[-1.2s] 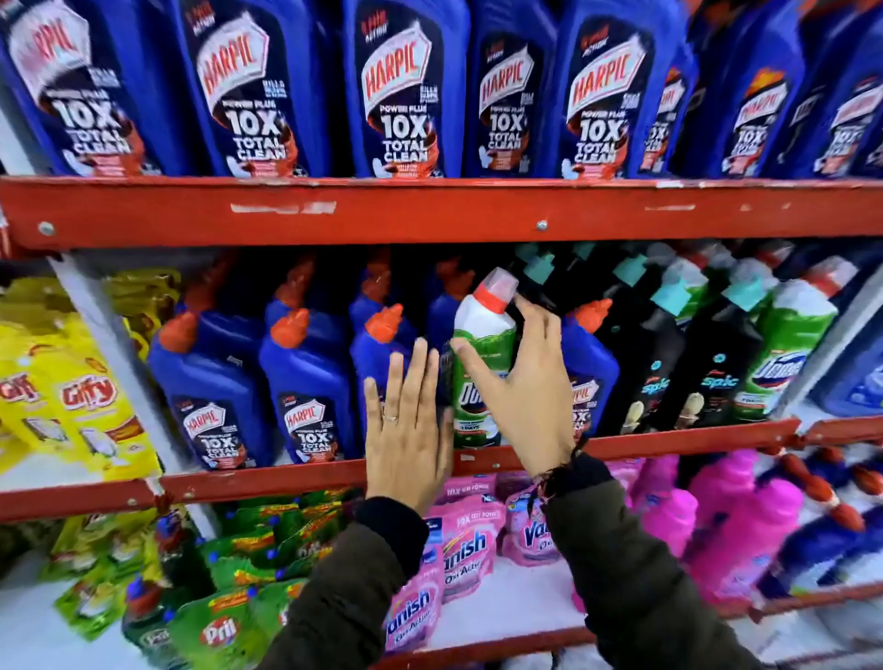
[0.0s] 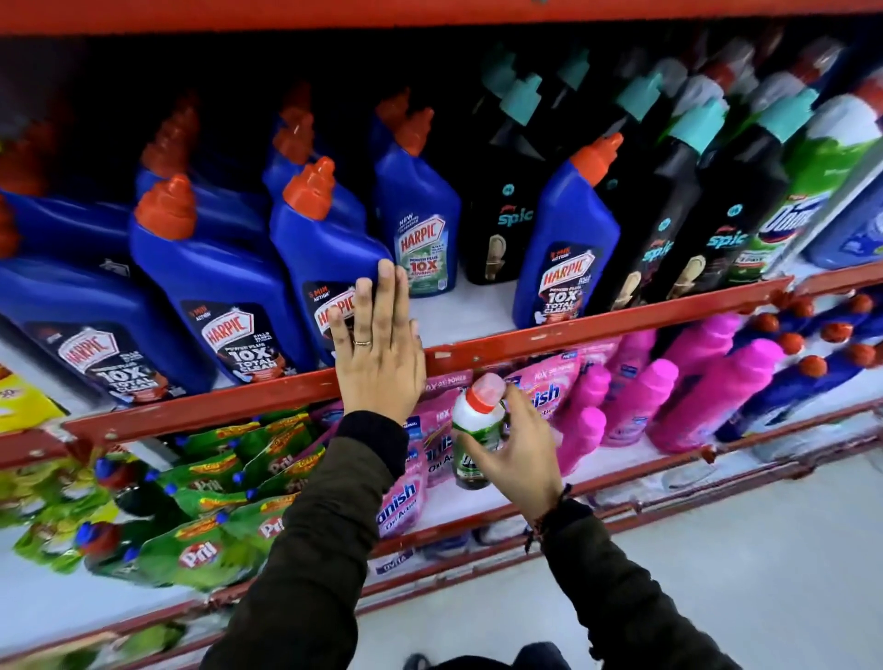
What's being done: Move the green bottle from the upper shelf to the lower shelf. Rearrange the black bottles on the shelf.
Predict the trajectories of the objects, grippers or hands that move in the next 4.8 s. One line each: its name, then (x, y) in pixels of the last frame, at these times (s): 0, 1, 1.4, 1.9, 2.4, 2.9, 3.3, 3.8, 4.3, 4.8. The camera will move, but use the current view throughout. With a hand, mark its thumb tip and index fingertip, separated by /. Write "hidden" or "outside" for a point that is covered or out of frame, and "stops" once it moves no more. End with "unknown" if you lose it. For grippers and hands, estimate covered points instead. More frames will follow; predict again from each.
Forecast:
green Domex bottle with white top: (477, 435) (483, 469) stops
blue Harpic bottle with orange cap: (566, 246) (566, 246) (559, 240) (462, 263) stops
black Spic bottle with teal cap: (730, 210) (730, 210) (730, 210) (730, 210) (730, 210) (723, 201) (732, 196) (637, 237) (553, 244) (559, 242)
right hand: (454, 431)/(483, 396) (514, 348)/(567, 302) (533, 218)/(593, 181) (426, 237)/(483, 198) (474, 224)/(545, 162) (734, 132)/(842, 113) (735, 148)/(789, 148) (637, 131)/(707, 133) (523, 180)/(595, 154) (500, 340)/(566, 319)

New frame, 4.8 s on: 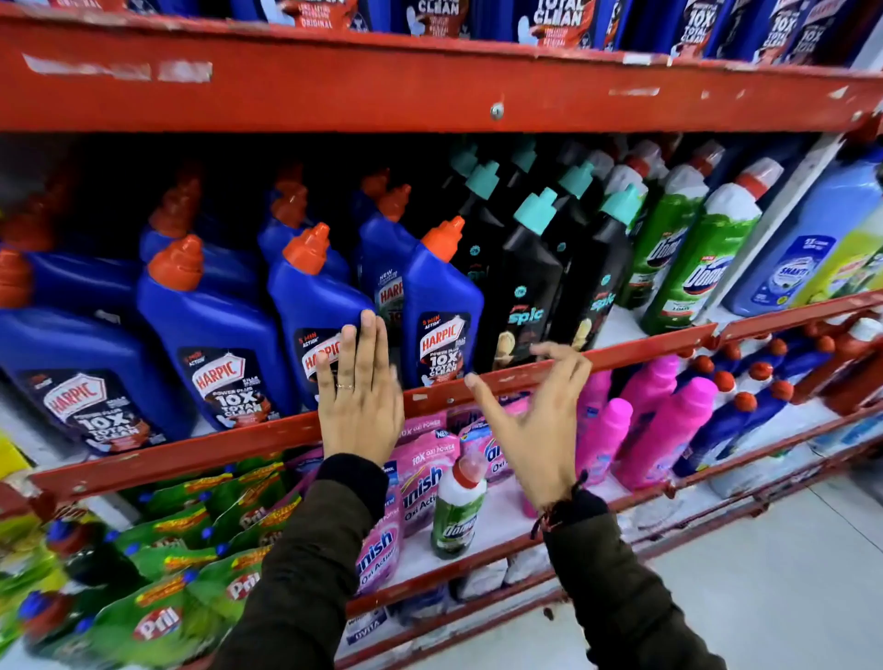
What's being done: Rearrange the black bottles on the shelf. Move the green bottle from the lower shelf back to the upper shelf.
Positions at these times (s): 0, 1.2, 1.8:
green Domex bottle with white top: (458, 504) (679, 273) (667, 260)
right hand: (473, 376)/(530, 355) (659, 252)/(736, 220) (649, 238)/(712, 234)

